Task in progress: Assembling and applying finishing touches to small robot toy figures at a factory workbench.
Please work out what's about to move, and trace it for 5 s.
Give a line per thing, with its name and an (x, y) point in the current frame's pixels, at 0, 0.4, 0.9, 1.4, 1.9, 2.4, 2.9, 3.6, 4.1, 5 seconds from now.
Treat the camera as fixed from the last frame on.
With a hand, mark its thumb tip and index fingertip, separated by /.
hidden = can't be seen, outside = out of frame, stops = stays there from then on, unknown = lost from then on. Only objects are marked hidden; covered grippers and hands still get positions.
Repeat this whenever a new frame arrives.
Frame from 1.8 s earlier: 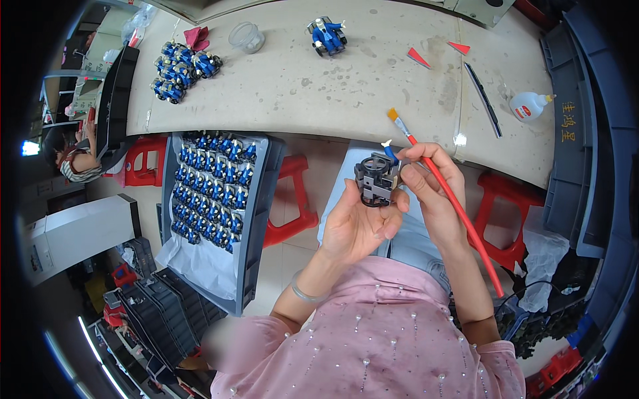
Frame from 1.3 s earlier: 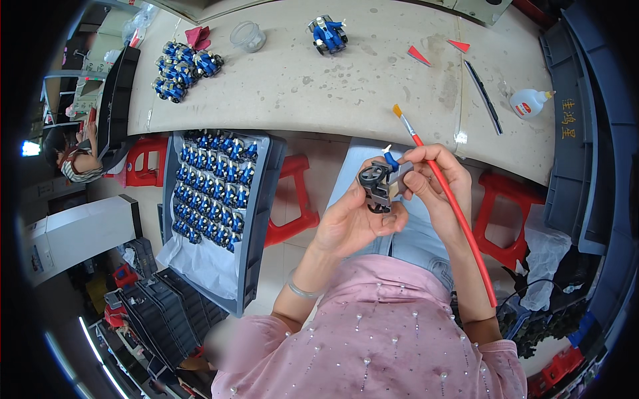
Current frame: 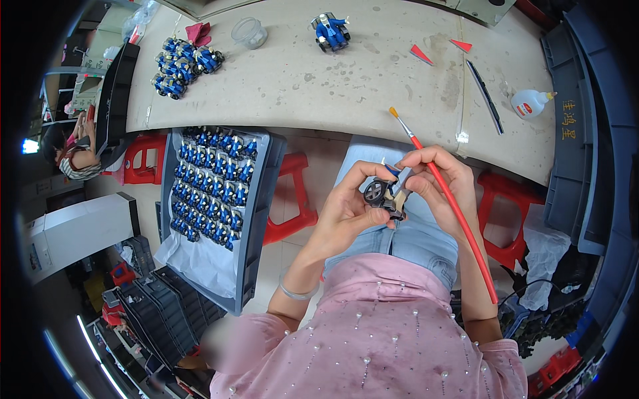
blue-suited wheelchair toy figure: (386, 193) (388, 198) (391, 204) (390, 202) (391, 192) (400, 187) (403, 187) (374, 182) (372, 181) (386, 190)
red-handled paintbrush: (453, 200) (453, 202) (452, 202) (450, 198) (439, 188) (426, 178) (424, 180) (495, 187) (464, 81) (449, 71)
left hand: (393, 215)/(391, 177) (395, 222)/(389, 181) (399, 229)/(392, 189) (401, 230)/(392, 191) (396, 215)/(390, 172) (404, 210)/(377, 145) (405, 216)/(381, 146) (392, 209)/(357, 142) (385, 203)/(374, 162) (406, 223)/(384, 161)
right hand: (407, 183)/(406, 165) (407, 185)/(405, 168) (407, 187)/(402, 170) (404, 185)/(400, 168) (400, 184)/(388, 155) (421, 182)/(397, 153) (426, 169)/(393, 157) (461, 153)/(444, 137) (461, 120)/(485, 134) (398, 219)/(397, 171)

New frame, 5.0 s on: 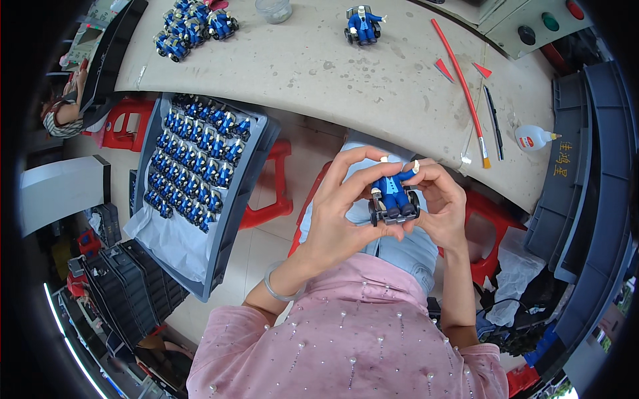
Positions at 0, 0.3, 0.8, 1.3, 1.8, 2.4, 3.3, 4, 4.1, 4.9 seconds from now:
blue-suited wheelchair toy figure: (393, 197) (396, 203) (401, 203) (406, 193) (396, 171) (404, 167) (371, 187) (417, 148) (433, 143) (426, 162)
white glue bottle with yellow nozzle: (532, 138) (532, 138) (532, 138) (532, 138) (532, 138) (532, 138) (532, 138) (529, 139) (538, 145) (492, 203)
left hand: (407, 232)/(399, 168) (411, 240)/(404, 175) (413, 241)/(409, 177) (416, 227)/(411, 165) (400, 196)/(404, 159) (410, 198)/(413, 157) (377, 207)/(382, 174) (424, 170)/(426, 128) (439, 169)/(442, 127) (431, 188)/(437, 146)
right hand: (402, 226)/(404, 178) (404, 228)/(406, 186) (406, 225)/(411, 188) (413, 226)/(423, 183) (413, 195)/(419, 167) (419, 186)/(433, 164) (443, 199)/(443, 190) (521, 139)/(531, 133) (530, 145)/(536, 137) (505, 211)/(484, 188)

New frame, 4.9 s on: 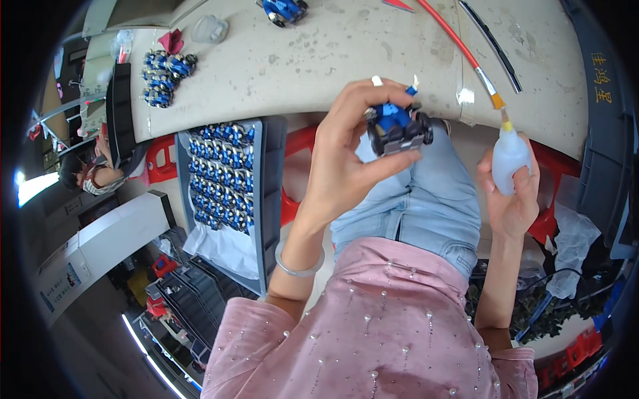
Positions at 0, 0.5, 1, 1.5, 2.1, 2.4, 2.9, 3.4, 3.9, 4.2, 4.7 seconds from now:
blue-suited wheelchair toy figure: (397, 125) (375, 144) (363, 138) (360, 141) (362, 141) (363, 142) (365, 143) (366, 142) (360, 142) (365, 146) (410, 175)
white glue bottle with yellow nozzle: (510, 160) (495, 166) (468, 190) (451, 194) (450, 183) (448, 182) (450, 182) (453, 182) (556, 122) (563, 79) (569, 80)
left hand: (417, 155)/(405, 100) (402, 178)/(380, 121) (399, 169)/(343, 105) (390, 169)/(338, 108) (387, 168)/(343, 105) (387, 169)/(344, 105) (392, 169)/(348, 108) (388, 172)/(350, 105) (387, 173)/(335, 101) (402, 187)/(344, 108) (428, 220)/(410, 130)
right hand: (533, 169)/(504, 137) (500, 178)/(483, 149) (447, 199)/(467, 165) (420, 197)/(454, 164) (421, 187)/(453, 158) (420, 187)/(451, 159) (423, 182)/(450, 158) (426, 183)/(451, 158) (550, 128)/(554, 98) (556, 84)/(572, 69) (413, 224)/(431, 157)

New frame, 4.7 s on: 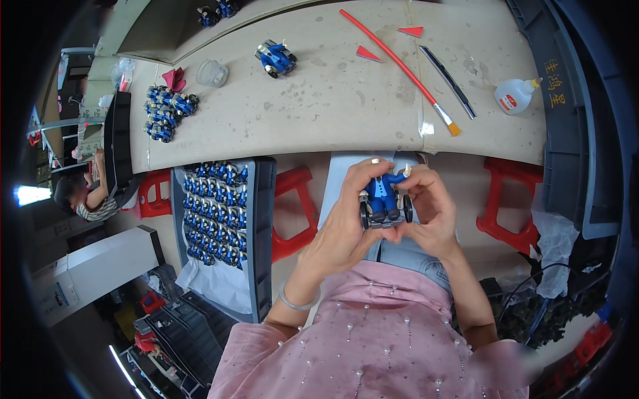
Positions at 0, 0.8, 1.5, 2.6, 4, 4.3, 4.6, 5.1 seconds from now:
blue-suited wheelchair toy figure: (384, 199) (393, 210) (391, 209) (387, 215) (381, 205) (383, 228) (386, 216) (385, 210)
left hand: (403, 236)/(381, 163) (409, 247)/(388, 174) (402, 249)/(386, 173) (395, 249)/(376, 175) (393, 235)/(369, 167) (395, 269)/(365, 180) (404, 255)/(370, 172) (400, 242)/(368, 168)
right hand: (390, 239)/(401, 183) (395, 242)/(405, 197) (394, 241)/(406, 193) (386, 244)/(402, 201) (384, 236)/(396, 195) (384, 258)/(400, 214) (388, 251)/(402, 204) (389, 245)/(401, 199)

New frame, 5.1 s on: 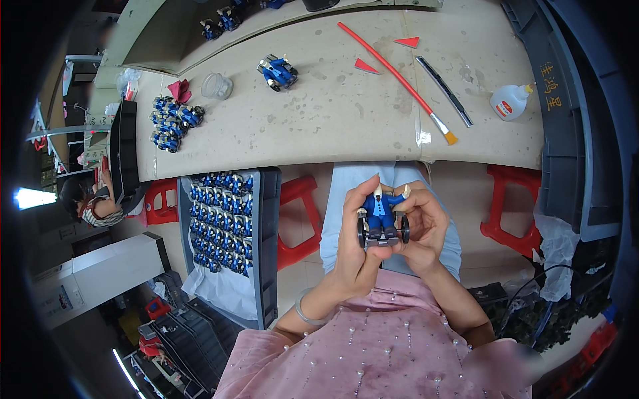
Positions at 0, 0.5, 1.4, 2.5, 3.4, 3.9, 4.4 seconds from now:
blue-suited wheelchair toy figure: (382, 217) (377, 205) (374, 239) (376, 213) (381, 203) (388, 197) (372, 204)
left hand: (395, 248)/(366, 177) (385, 229)/(363, 175) (388, 275)/(355, 196) (389, 237)/(362, 176) (390, 227)/(368, 172) (388, 228)/(362, 167) (392, 234)/(358, 173)
right hand: (386, 250)/(398, 206) (381, 232)/(391, 196) (376, 258)/(389, 225) (381, 241)/(391, 202) (390, 228)/(395, 190) (392, 225)/(405, 186) (388, 223)/(389, 199)

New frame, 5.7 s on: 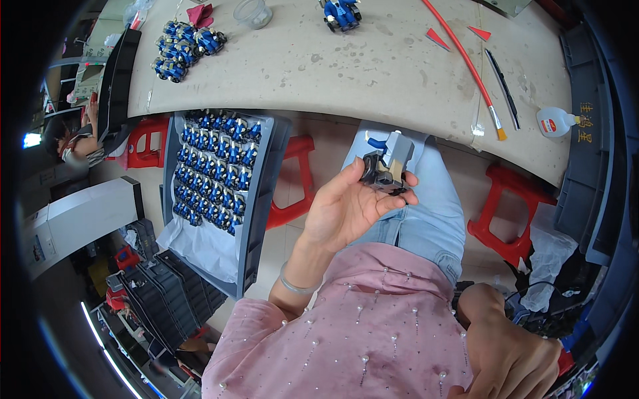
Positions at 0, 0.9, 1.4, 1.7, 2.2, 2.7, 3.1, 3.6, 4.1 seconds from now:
blue-suited wheelchair toy figure: (386, 165) (196, 241) (206, 221) (202, 224) (205, 225) hidden hidden hidden hidden
left hand: (351, 155)/(401, 161) (205, 242)/(192, 236) (213, 226)/(199, 221) (209, 229)/(196, 224) (213, 231)/(195, 229) (206, 206)/(187, 211) (197, 147)/(175, 149) (190, 185)/(171, 188) (193, 181)/(170, 189)

